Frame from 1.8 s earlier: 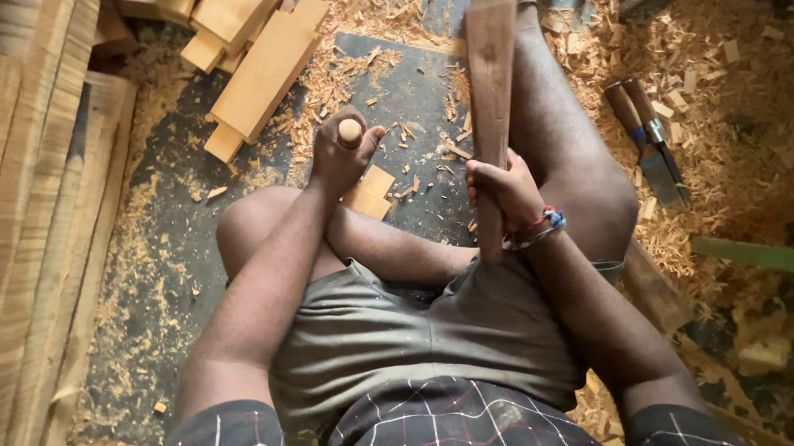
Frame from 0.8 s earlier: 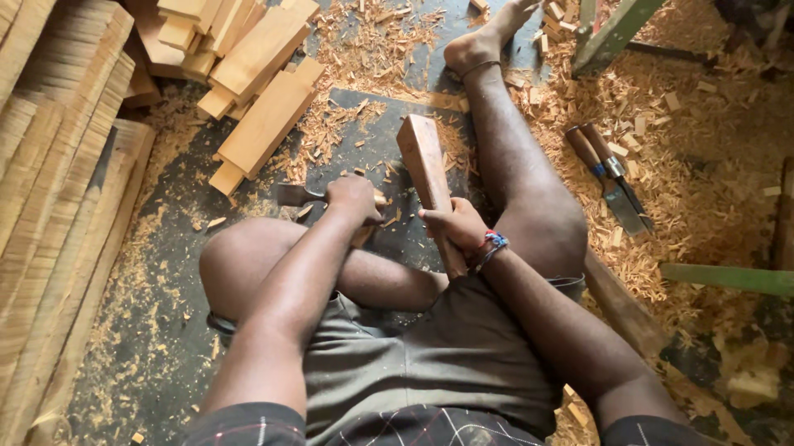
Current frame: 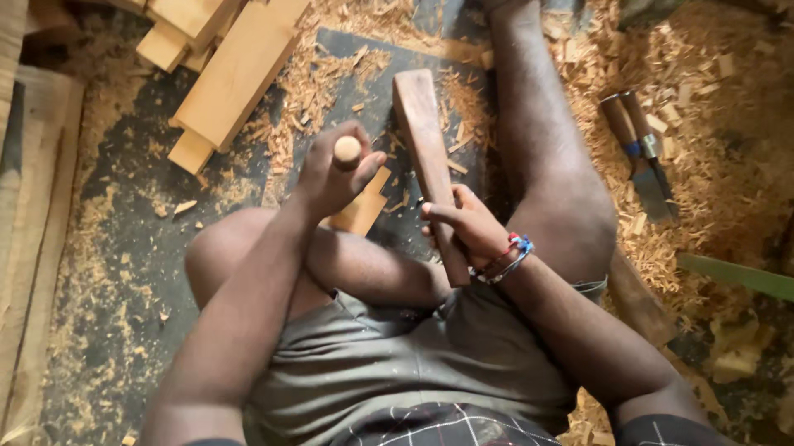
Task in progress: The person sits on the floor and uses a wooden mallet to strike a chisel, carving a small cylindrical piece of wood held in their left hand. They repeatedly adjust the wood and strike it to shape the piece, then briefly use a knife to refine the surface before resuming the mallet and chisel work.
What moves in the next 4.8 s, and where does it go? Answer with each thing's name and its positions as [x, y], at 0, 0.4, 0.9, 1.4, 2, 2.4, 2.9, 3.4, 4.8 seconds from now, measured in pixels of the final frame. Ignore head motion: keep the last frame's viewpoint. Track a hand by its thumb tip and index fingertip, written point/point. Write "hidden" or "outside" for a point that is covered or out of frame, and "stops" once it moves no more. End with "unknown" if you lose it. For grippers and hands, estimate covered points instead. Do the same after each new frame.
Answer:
wooden club mallet: [429, 167] [428, 168] [427, 173] [426, 174] [425, 174] [427, 174] [555, 138] [568, 144] [493, 140]
right hand: [425, 209]/[434, 195] [427, 211]/[433, 199] [427, 211]/[433, 199] [426, 213]/[433, 201] [426, 214]/[431, 202] [426, 216]/[435, 203] [475, 207]/[509, 176] [484, 197]/[541, 160] [455, 207]/[504, 150]

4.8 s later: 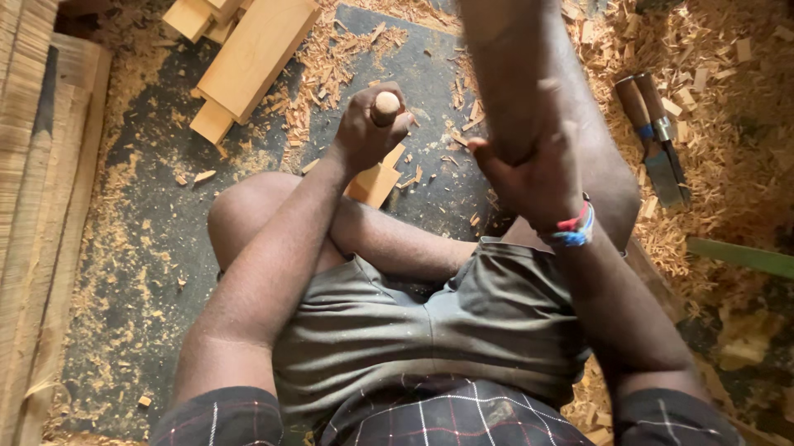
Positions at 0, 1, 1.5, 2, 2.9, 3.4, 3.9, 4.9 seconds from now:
wooden club mallet: [515, 74] [424, 74] [430, 87] [463, 67] [419, 117] [686, 10] [690, 39] [646, 39]
left hand: [406, 120]/[395, 120] [403, 122]/[391, 115] [402, 115]/[376, 100] [409, 119]/[398, 120] [402, 121]/[399, 96] [397, 121]/[386, 120] [405, 122]/[396, 122] [395, 128]/[385, 126]
right hand: [478, 146]/[525, 83] [500, 132]/[513, 117] [494, 152]/[505, 126] [502, 147]/[528, 118] [509, 132]/[515, 124] [505, 93]/[533, 84] [522, 75]/[561, 63] [516, 76]/[536, 44]

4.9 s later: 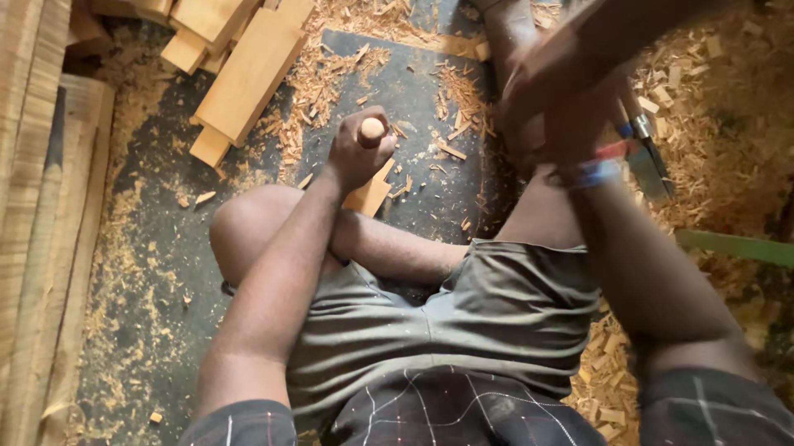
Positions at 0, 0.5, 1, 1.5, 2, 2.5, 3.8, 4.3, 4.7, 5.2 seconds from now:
wooden club mallet: [620, 31] [624, 36] [628, 41] [566, 58] [499, 57] [507, 80] [549, 78] [433, 81] [541, 87] [561, 93]
wide chisel with round wooden handle: [371, 133] [375, 132] [364, 137] [375, 131] [374, 125] [356, 120] [385, 134] [380, 132] [362, 117] [367, 111]
left hand: [392, 138]/[383, 137] [397, 137]/[387, 133] [387, 145]/[379, 140] [394, 139]/[383, 136] [399, 128]/[385, 131] [388, 123]/[374, 127] [410, 137]/[398, 133] [403, 137]/[394, 136] [392, 124]/[382, 126] [396, 118]/[385, 122]
right hand: [501, 78]/[517, 46] [478, 125]/[494, 111] [563, 25]/[589, 10] [506, 82]/[536, 72] [473, 142]/[489, 128] [486, 127]/[496, 132] [502, 119]/[522, 101] [503, 150]/[518, 130] [516, 136]/[534, 101] [526, 130]/[542, 96]

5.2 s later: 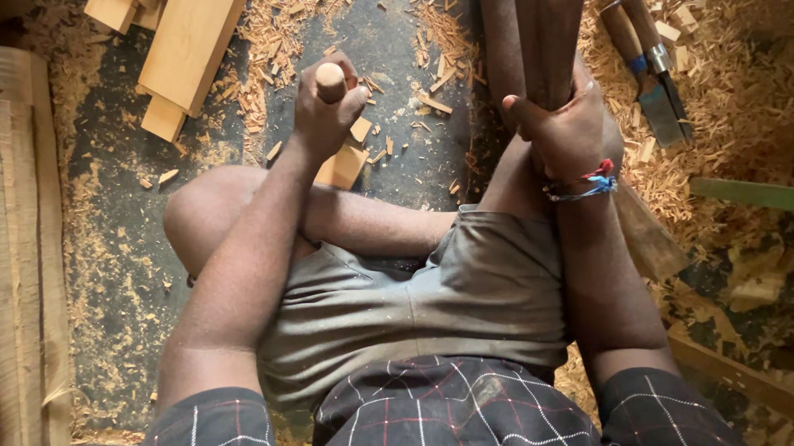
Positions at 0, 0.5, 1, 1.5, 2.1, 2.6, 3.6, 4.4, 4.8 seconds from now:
wooden club mallet: [548, 56] [605, 46] [393, 42] [508, 65] [506, 67] [503, 69] [495, 70] [543, 53] [405, 48]
wide chisel with round wooden handle: [330, 83] [346, 95] [344, 87] [332, 89] [339, 89] [350, 100] [376, 110] [363, 99] [360, 96]
left hand: [363, 90]/[352, 94] [372, 99]/[359, 103] [371, 94]/[356, 90] [364, 93]/[350, 94] [371, 93]/[356, 96] [379, 99]/[364, 99] [401, 110]/[387, 104] [389, 103]/[376, 104] [384, 103]/[374, 101]
right hand: [508, 101]/[527, 58] [529, 77]/[562, 64] [478, 104]/[502, 84] [478, 110]/[491, 86] [475, 106]/[488, 87] [473, 104]/[484, 90] [466, 108]/[478, 94] [490, 93]/[511, 70] [483, 108]/[501, 86]

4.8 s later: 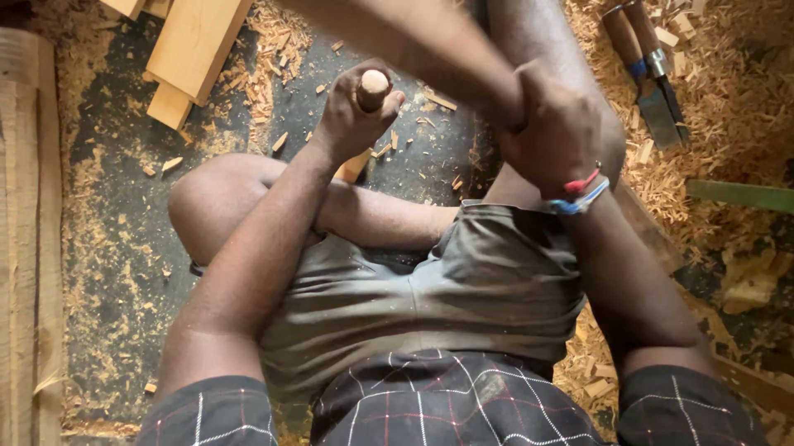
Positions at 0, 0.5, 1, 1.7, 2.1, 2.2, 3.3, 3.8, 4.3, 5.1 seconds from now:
wooden club mallet: [422, 43] [595, 42] [666, 49] [516, 29] [455, 21] [695, 24] [515, 33] [485, 55] [442, 79] [453, 79]
wide chisel with round wooden handle: [372, 90] [371, 93] [368, 99] [369, 106] [365, 104] [368, 107] [358, 100] [345, 75] [342, 72] [357, 91]
left hand: [396, 98]/[386, 96] [396, 98]/[383, 101] [394, 100]/[382, 102] [394, 107]/[382, 107] [394, 107]/[381, 110] [394, 110]/[383, 110] [385, 93]/[375, 98] [380, 73]/[362, 76] [378, 74]/[362, 75] [392, 88]/[376, 89]
right hand: [495, 106]/[515, 84] [502, 72]/[540, 63] [545, 65]/[572, 52] [548, 60]/[582, 48] [527, 95]/[549, 86] [567, 64]/[595, 58] [486, 82]/[499, 74] [466, 112]/[475, 124] [449, 128]/[455, 138] [444, 127]/[452, 130]

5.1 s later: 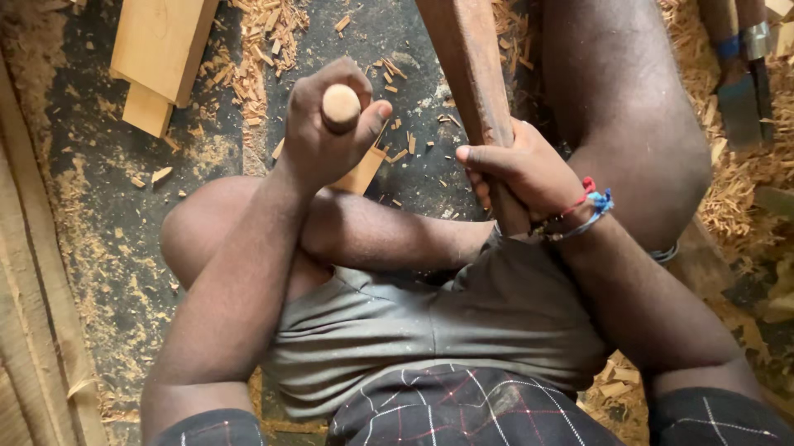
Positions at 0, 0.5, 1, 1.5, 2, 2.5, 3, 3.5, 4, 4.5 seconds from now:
wooden club mallet: [478, 81] [482, 93] outside [755, 172] [710, 196] [786, 150] [753, 123] [504, 55] outside outside
wide chisel with round wooden handle: [340, 109] [334, 91] [347, 84] [348, 85] [336, 100] [330, 112] [322, 122] [259, 65] [320, 131] [492, 49]
left hand: [389, 102]/[366, 104] [381, 89]/[360, 95] [380, 84]/[369, 97] [382, 90]/[364, 100] [367, 101]/[350, 111] [362, 116]/[349, 112] [353, 121]/[339, 120] [301, 51]/[298, 68] [342, 128]/[337, 127] [350, 169]/[301, 112]
right hand: [460, 153]/[471, 151] [462, 166]/[474, 156] [630, 205]/[680, 177] [593, 198]/[641, 196] [551, 186]/[646, 146] [611, 166]/[670, 150] [618, 140]/[664, 106] [435, 130]/[465, 125] [417, 93]/[441, 53] [480, 75]/[465, 74]

